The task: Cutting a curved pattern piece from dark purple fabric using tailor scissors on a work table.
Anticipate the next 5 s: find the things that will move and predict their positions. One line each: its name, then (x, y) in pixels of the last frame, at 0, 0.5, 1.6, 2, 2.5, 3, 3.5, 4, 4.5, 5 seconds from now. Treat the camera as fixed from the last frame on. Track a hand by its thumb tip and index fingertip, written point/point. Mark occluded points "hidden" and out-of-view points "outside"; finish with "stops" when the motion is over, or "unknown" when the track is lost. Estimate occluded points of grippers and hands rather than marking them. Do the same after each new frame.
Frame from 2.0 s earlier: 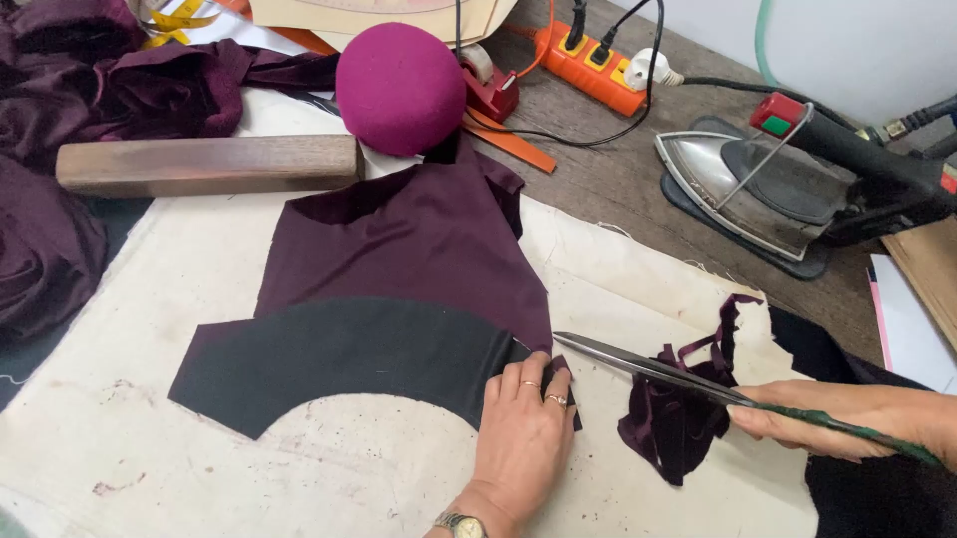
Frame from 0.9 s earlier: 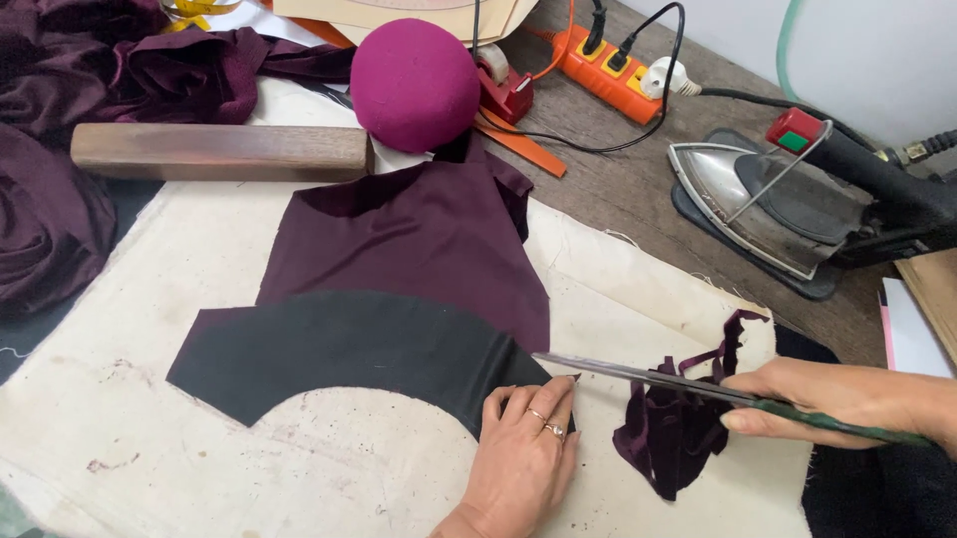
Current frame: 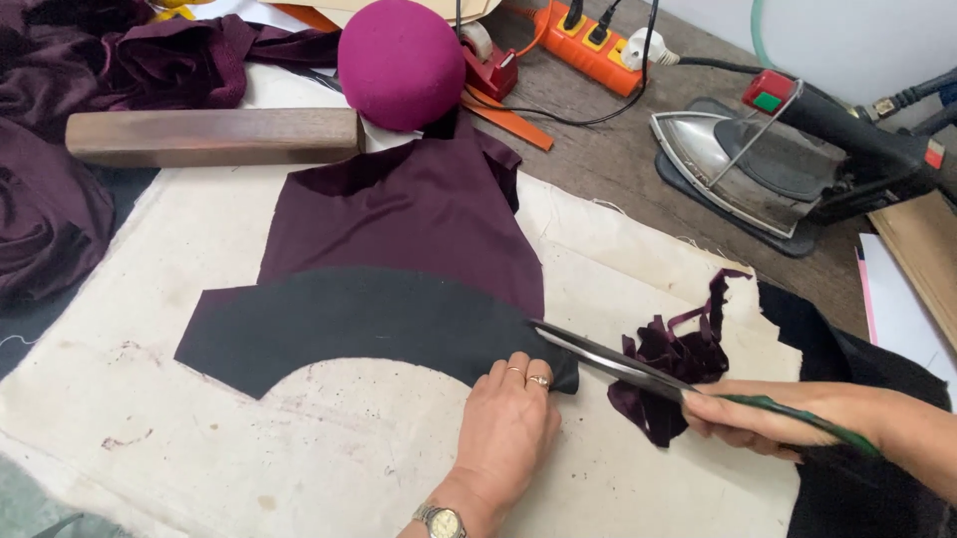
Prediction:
green-handled tailor scissors: (688, 392) (653, 383) (641, 352) (626, 334) (621, 331) (606, 304) (595, 304) (594, 301) (569, 285) (566, 279)
curved black and purple fabric piece: (374, 314) (380, 310) (382, 305) (384, 303) (387, 305) (389, 300) stops
left hand: (526, 400)/(535, 396) (428, 410)/(427, 366) (420, 396)/(419, 347) stops
right hand: (680, 397)/(716, 439) (639, 386)/(666, 431) (615, 361)/(667, 371) (602, 344)/(648, 363) (601, 344)/(648, 355) (586, 317)/(635, 325) (577, 316)/(626, 331) (580, 317)/(624, 318) (551, 301)/(597, 297) (549, 292)/(597, 304)

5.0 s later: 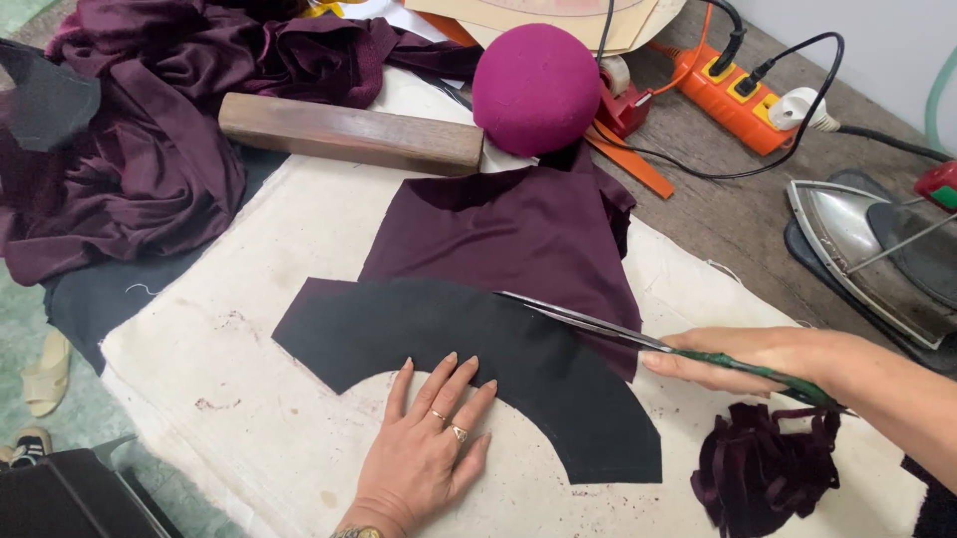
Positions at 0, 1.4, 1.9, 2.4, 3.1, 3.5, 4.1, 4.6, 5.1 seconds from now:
green-handled tailor scissors: (665, 350) (604, 300) (584, 289) (549, 269) (519, 252) (522, 247) (488, 239) (484, 256) (502, 272)
curved black and purple fabric piece: (478, 329) (479, 325) (483, 326) (478, 326) (464, 322) (463, 322) (458, 322) (459, 326) (464, 334)
right hand: (645, 361)/(695, 385) (584, 316)/(632, 325) (563, 310)/(618, 301) (536, 290)/(585, 291) (511, 275)/(564, 267) (516, 269)/(562, 255) (481, 265)/(527, 236) (471, 281)/(529, 275) (491, 300)/(543, 296)

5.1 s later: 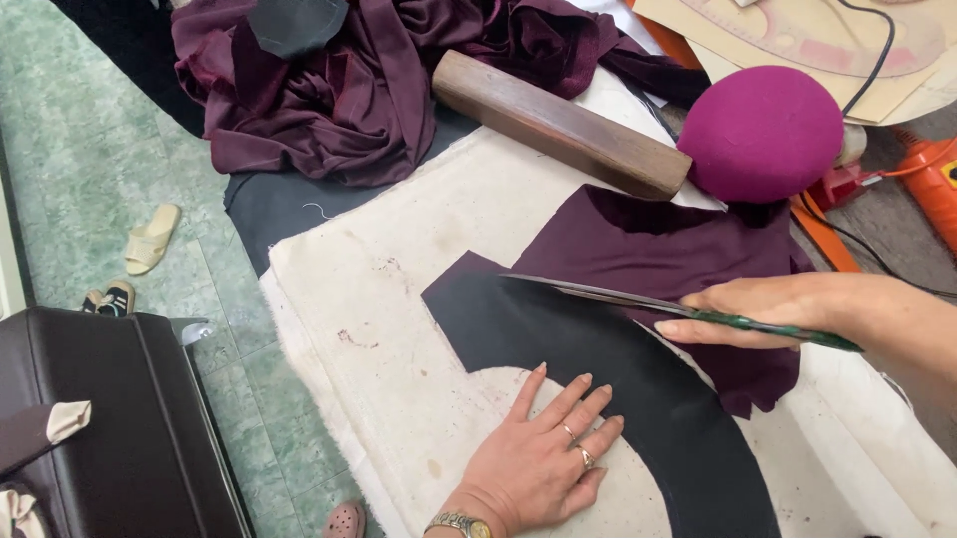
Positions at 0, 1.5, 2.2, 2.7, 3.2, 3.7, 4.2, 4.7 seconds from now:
green-handled tailor scissors: (680, 309) (624, 323) (632, 392) (580, 375) (617, 386) (777, 520) outside outside
curved black and purple fabric piece: (616, 356) (614, 365) (599, 354) (585, 333) (590, 342) (491, 260) outside (572, 533)
small purple fabric sliver: hidden (474, 257) (474, 257) (487, 256) (449, 197) stops
left hand: (606, 474)/(621, 422) (601, 476)/(614, 422) (506, 349)/(531, 336) (474, 250)/(462, 248) (447, 268)/(420, 237) (403, 176)/(402, 155) (690, 521)/(705, 514) (646, 469)/(664, 433)
right hand: (663, 334)/(715, 348) (595, 335)/(655, 349) (616, 391)/(632, 444) (558, 373)/(600, 412) (598, 377)/(633, 434) (748, 485)/outside outside outside

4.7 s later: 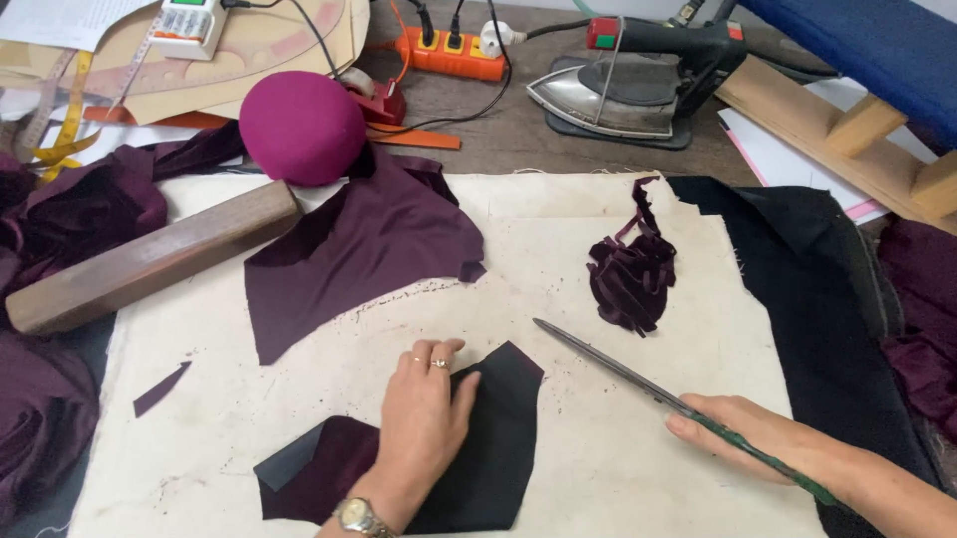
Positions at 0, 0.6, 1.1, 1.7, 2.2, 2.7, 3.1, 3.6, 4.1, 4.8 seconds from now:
green-handled tailor scissors: (685, 411) (666, 445) (656, 434) (626, 354) stops
curved black and purple fabric piece: (471, 466) (434, 477) (430, 475) (420, 470) (409, 455) (502, 414) (501, 411) (452, 446) (443, 458) (443, 456)
left hand: (474, 375)/(460, 344) (427, 386)/(411, 380) (428, 410)/(424, 374) (335, 506)/(337, 500) (355, 496)/(367, 480) (406, 388)/(384, 380) (501, 456)/(482, 426) (425, 466)/(386, 491) (409, 459)/(394, 491) (409, 478)/(385, 481)
right hand: (668, 421)/(701, 443) (651, 458)/(666, 482) (648, 448)/(648, 430) (645, 391)/(642, 345) (517, 365)/(493, 387) (592, 310)/(534, 359) (527, 417)/(512, 417) (460, 382)/(470, 382) (467, 394)/(479, 372) (472, 372)/(479, 368)

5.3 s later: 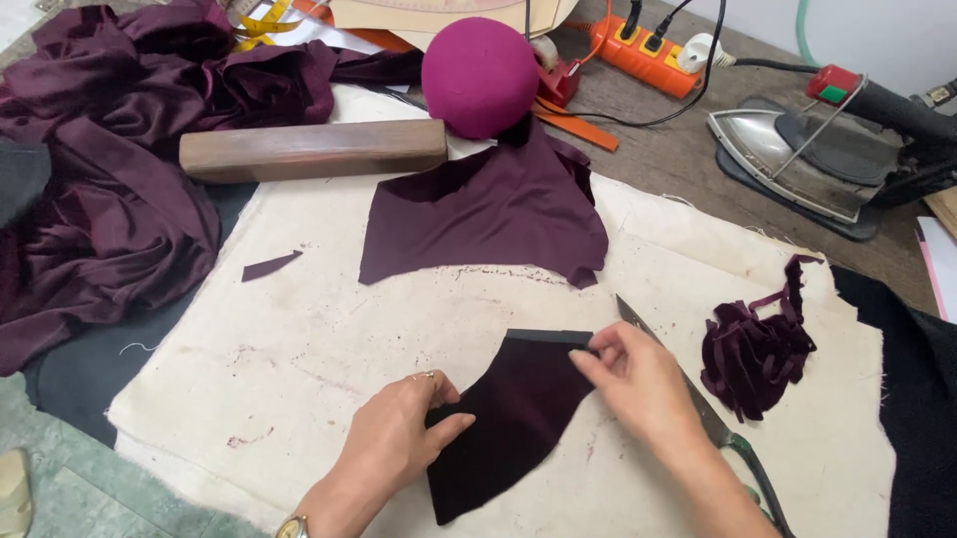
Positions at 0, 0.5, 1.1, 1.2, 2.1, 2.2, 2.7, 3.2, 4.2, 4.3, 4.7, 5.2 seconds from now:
left hand: (468, 417)/(451, 407) (477, 448)/(477, 439) (500, 429)/(500, 428) (494, 427)/(497, 426) (478, 397)/(469, 388) (479, 399)/(470, 389) (480, 400)/(471, 395) (479, 399)/(474, 393) (475, 402)/(470, 398) (476, 402)/(471, 398) (475, 401)/(472, 397) (470, 403)/(464, 401)
right hand: (576, 357)/(592, 357) (576, 369)/(575, 356) (544, 377)/(527, 357) (544, 374)/(540, 370) (588, 356)/(598, 370) (601, 354)/(603, 366) (570, 355)/(580, 365) (564, 365)/(570, 365) (575, 363)/(576, 351) (568, 364)/(573, 357) stops

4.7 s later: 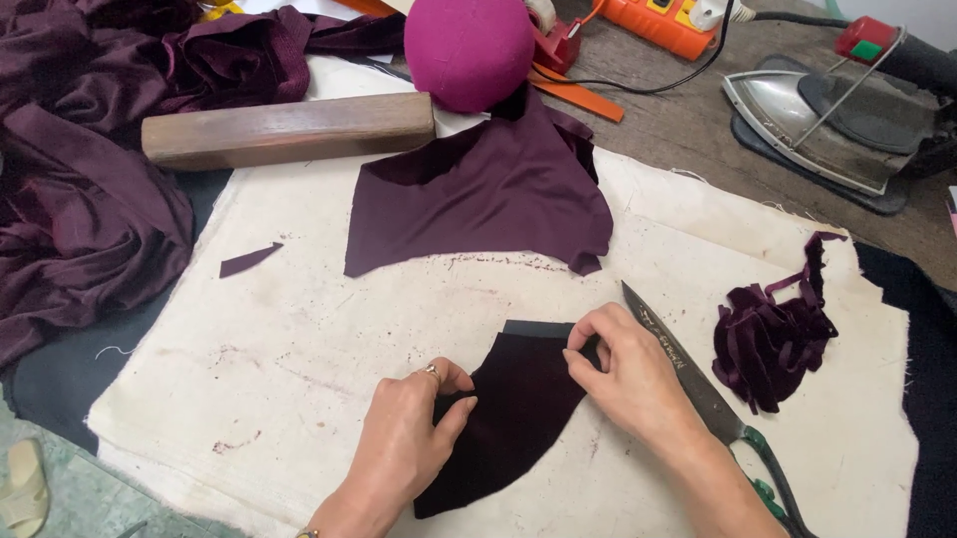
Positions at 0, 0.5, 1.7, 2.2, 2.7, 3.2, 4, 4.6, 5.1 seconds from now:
curved black and purple fabric piece: (510, 414) (508, 413) (515, 410) (516, 407) (517, 409) (527, 405) (527, 396) (516, 384) (535, 375)
left hand: (470, 399)/(467, 395) (465, 400)/(459, 398) (475, 389)/(470, 389) (476, 389)/(472, 387) (477, 391)/(474, 389) (509, 390)/(534, 347) (518, 391)/(536, 346) (503, 419)/(532, 372) (513, 409)/(548, 364)
right hand: (572, 358)/(576, 356) (568, 354)/(573, 353) (572, 345)/(584, 336) (578, 342)/(588, 335) (579, 341)/(590, 339) (574, 338)/(590, 335) (622, 328)/(620, 324) (598, 344)/(586, 338) (751, 472)/(758, 420)

